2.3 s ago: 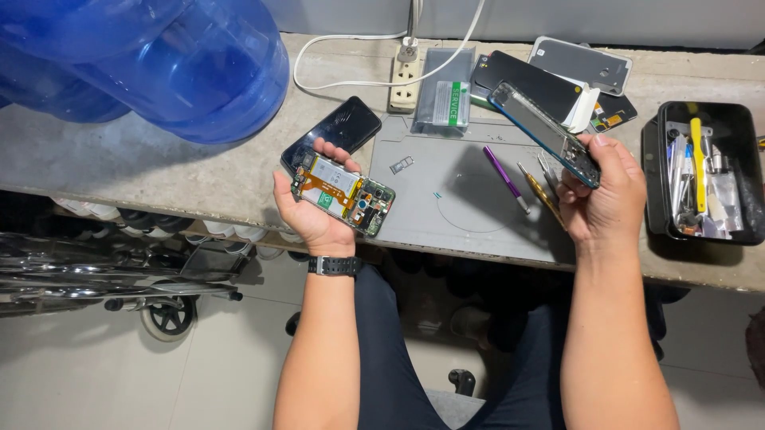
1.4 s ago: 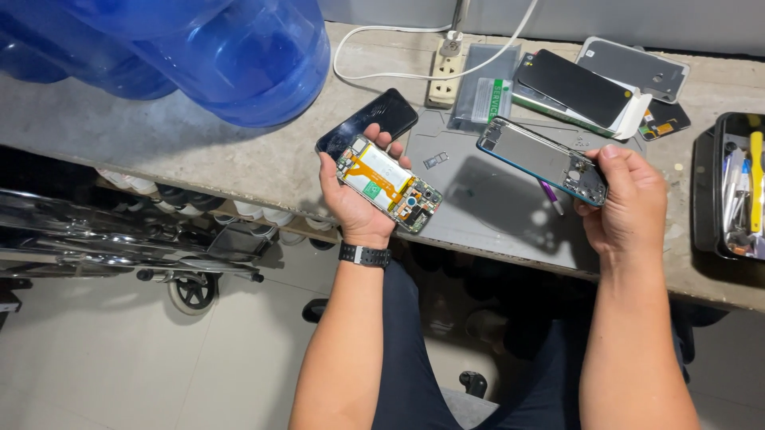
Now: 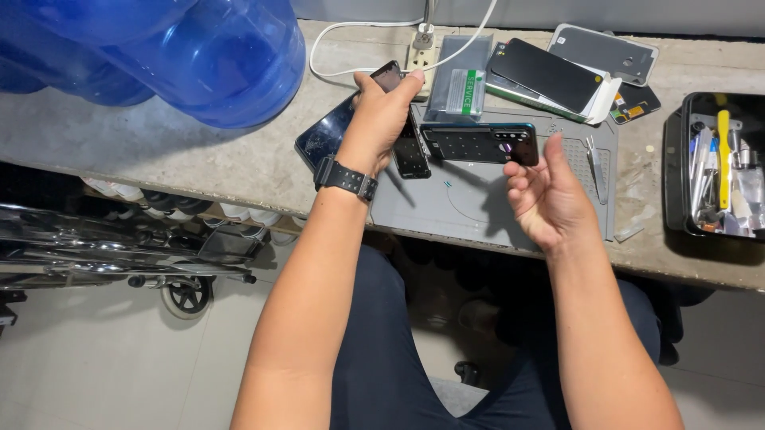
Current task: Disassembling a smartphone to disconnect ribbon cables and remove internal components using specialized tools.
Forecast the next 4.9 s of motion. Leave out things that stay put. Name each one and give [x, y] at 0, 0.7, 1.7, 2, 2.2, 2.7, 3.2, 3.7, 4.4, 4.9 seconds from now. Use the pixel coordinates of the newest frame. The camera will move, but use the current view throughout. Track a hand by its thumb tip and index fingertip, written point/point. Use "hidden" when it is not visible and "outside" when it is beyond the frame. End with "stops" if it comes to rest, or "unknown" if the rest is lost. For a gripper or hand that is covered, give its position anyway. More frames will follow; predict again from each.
opened smartphone with exposed battery: [400, 122] [388, 96] [370, 105] [374, 108] [385, 112] [421, 169] [379, 184] [380, 182] [377, 178] [378, 175]
dark phone back cover with teal frame: [479, 142] [496, 134] [447, 162] [454, 147] [542, 89] [450, 110] [410, 121] [413, 125] [407, 119] [409, 116]
purple precision screwdriver: [527, 161] [527, 161] [527, 161] [527, 161] [527, 161] [527, 161] [540, 154] [556, 133] [568, 167] [568, 167]
left hand: [418, 69]/[348, 74] [407, 48]/[349, 45] [398, 63]/[336, 47] [395, 62]/[336, 50] [395, 55]/[355, 47] [422, 115]/[422, 94] [359, 154]/[381, 118] [356, 157]/[372, 130] [351, 149]/[375, 111] [354, 150]/[377, 115]
right hand: [556, 137]/[519, 155] [537, 139]/[542, 158] [485, 163]/[483, 158] [491, 163]/[496, 144] [573, 131]/[618, 91] [533, 135]/[558, 95] [553, 177]/[557, 151] [534, 168]/[534, 168] [472, 188]/[473, 188] [464, 183]/[456, 181]

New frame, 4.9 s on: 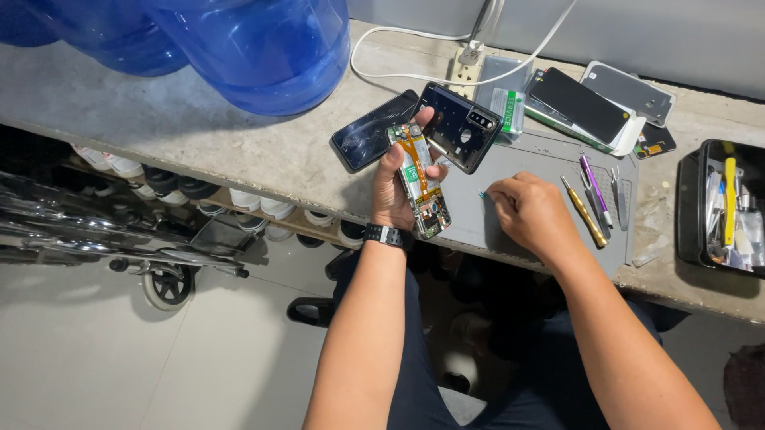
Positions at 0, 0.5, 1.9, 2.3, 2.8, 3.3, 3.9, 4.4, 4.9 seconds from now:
opened smartphone with exposed battery: [418, 180] [418, 181] [419, 180] [450, 193] [434, 184] [420, 179] [428, 168] [430, 187] [448, 196]
dark phone back cover with teal frame: [458, 127] [457, 127] [447, 129] [489, 146] [514, 135] [558, 125] [498, 107] [491, 107] [491, 107]
left hand: [401, 153]/[422, 121] [401, 153]/[421, 120] [403, 149]/[422, 116] [460, 173]/[462, 127] [412, 149]/[447, 110] [390, 141]/[428, 111] [400, 131]/[416, 122] [392, 130]/[456, 115] [417, 138]/[483, 130]
right hand: [499, 197]/[490, 194] [488, 200]/[489, 203] [547, 131]/[550, 130] [518, 163]/[515, 143] [540, 168]/[552, 142] [592, 160]/[588, 138] [532, 135]/[509, 128] [486, 211]/[476, 198] [470, 223]/[466, 213]

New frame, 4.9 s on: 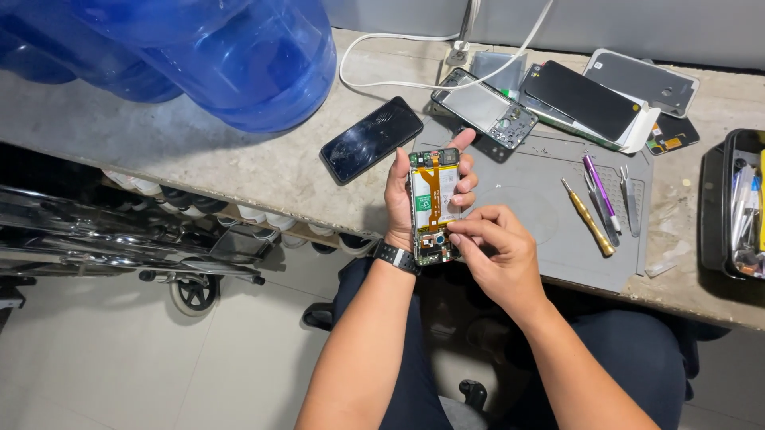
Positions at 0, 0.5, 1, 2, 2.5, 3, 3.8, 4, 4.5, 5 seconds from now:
opened smartphone with exposed battery: [435, 205] [431, 205] [430, 205] [445, 195] [542, 223] [525, 207] [509, 196] [511, 197] [510, 196] [516, 199]
silver metal tweezers: [629, 198] [629, 198] [629, 198] [629, 198] [629, 198] [629, 198] [629, 198] [629, 198] [629, 198] [627, 182]
left hand: [398, 148]/[471, 134] [394, 147]/[467, 134] [393, 147]/[465, 134] [396, 151]/[447, 122] [499, 196]/[546, 205] [532, 210]/[543, 196] [515, 203]/[520, 194] [517, 204]/[522, 195] [519, 202]/[523, 190] [526, 204]/[536, 189]
right hand: [456, 233]/[450, 224] [463, 228]/[456, 218] [466, 227]/[461, 217] [478, 229]/[484, 194] [563, 172]/[574, 159] [564, 170]/[575, 151] [531, 192]/[536, 181] [531, 192]/[540, 181] [530, 196]/[532, 181] [626, 191]/[639, 184]

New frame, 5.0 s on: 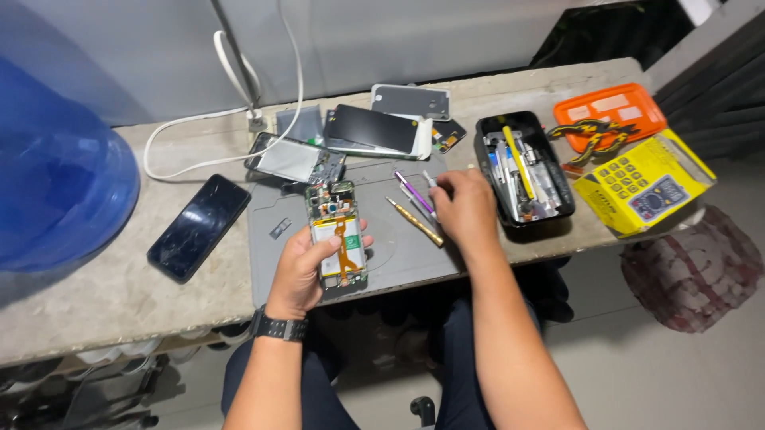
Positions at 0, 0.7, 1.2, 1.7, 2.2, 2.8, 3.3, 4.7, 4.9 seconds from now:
silver metal tweezers: [432, 183] [390, 199] [389, 195] [376, 208] [369, 215] [366, 219] [363, 217] [374, 199] [367, 217]
left hand: [344, 239]/[352, 221] [336, 228]/[339, 215] [334, 227]/[338, 218] [331, 226]/[335, 220] [327, 222]/[331, 217] [326, 224]/[331, 217] [320, 224]/[327, 217] [350, 253]/[326, 216] [347, 250]/[323, 213]
right hand: [434, 190]/[441, 181] [400, 206]/[383, 183] [382, 200]/[377, 191] [354, 216]/[366, 206] [349, 220]/[360, 212] [347, 221]/[355, 216] [343, 223]/[353, 214] [372, 217]/[368, 197] [368, 229]/[366, 206]

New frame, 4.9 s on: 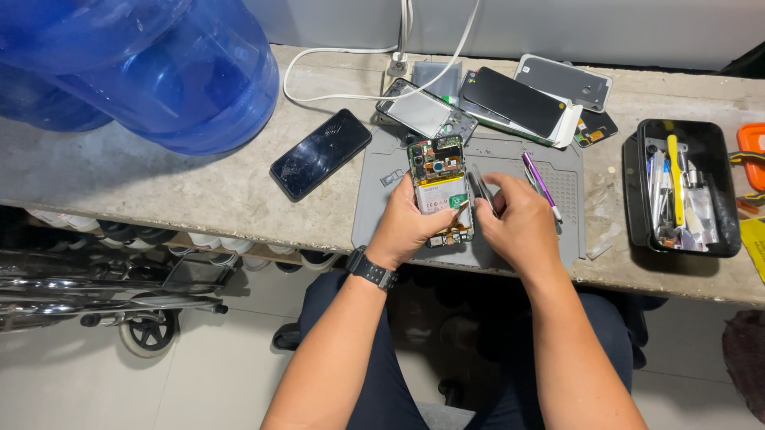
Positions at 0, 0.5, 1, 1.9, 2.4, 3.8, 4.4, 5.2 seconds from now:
opened smartphone with exposed battery: [440, 191] [431, 184] [427, 181] [429, 182] [426, 182] [456, 201] [459, 207] [455, 199]
left hand: [456, 218]/[443, 175] [458, 207]/[437, 168] [450, 202]/[430, 164] [448, 203]/[435, 170] [454, 199]/[435, 161] [463, 219]/[457, 178] [465, 224]/[467, 186] [465, 222]/[460, 179]
right hand: [481, 203]/[486, 180] [475, 205]/[481, 185] [475, 205]/[480, 186] [451, 216]/[451, 187] [451, 226]/[442, 220] [479, 193]/[479, 186] [479, 199]/[479, 190] [494, 190]/[498, 176]

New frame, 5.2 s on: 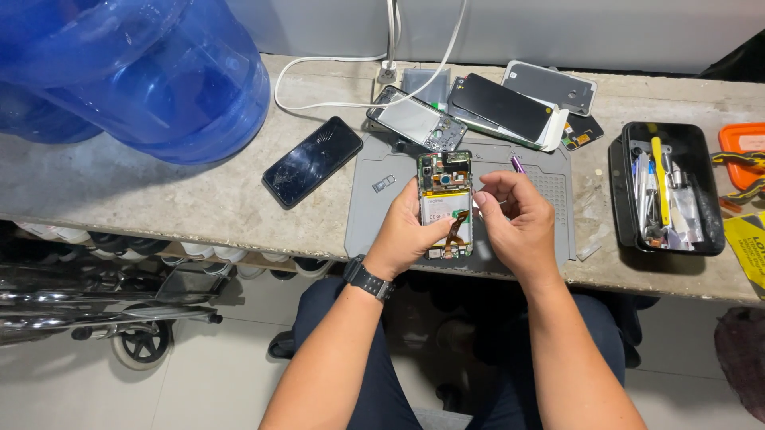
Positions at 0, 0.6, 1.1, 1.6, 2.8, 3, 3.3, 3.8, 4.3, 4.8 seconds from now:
opened smartphone with exposed battery: [446, 204] [434, 196] [435, 195] [443, 198] [455, 191] [465, 184] [455, 188] [465, 193] stops
yellow plastic pry tool: [661, 180] [661, 180] [661, 180] [661, 180] [661, 180] [661, 180] [661, 180] [662, 174] [679, 168] [688, 167]
left hand: [456, 226]/[450, 184] [454, 211]/[437, 173] [439, 197]/[434, 169] [445, 204]/[441, 175] [440, 208]/[437, 194] [445, 195]/[449, 177] [467, 208]/[457, 169] [479, 218]/[465, 168] stops
right hand: [484, 194]/[487, 180] [465, 206]/[467, 182] [460, 212]/[467, 178] [470, 213]/[473, 172] [483, 195]/[478, 172] [484, 199]/[488, 173] [571, 184]/[565, 169] [640, 206]/[660, 196] [656, 201]/[677, 180] [656, 195]/[674, 180]

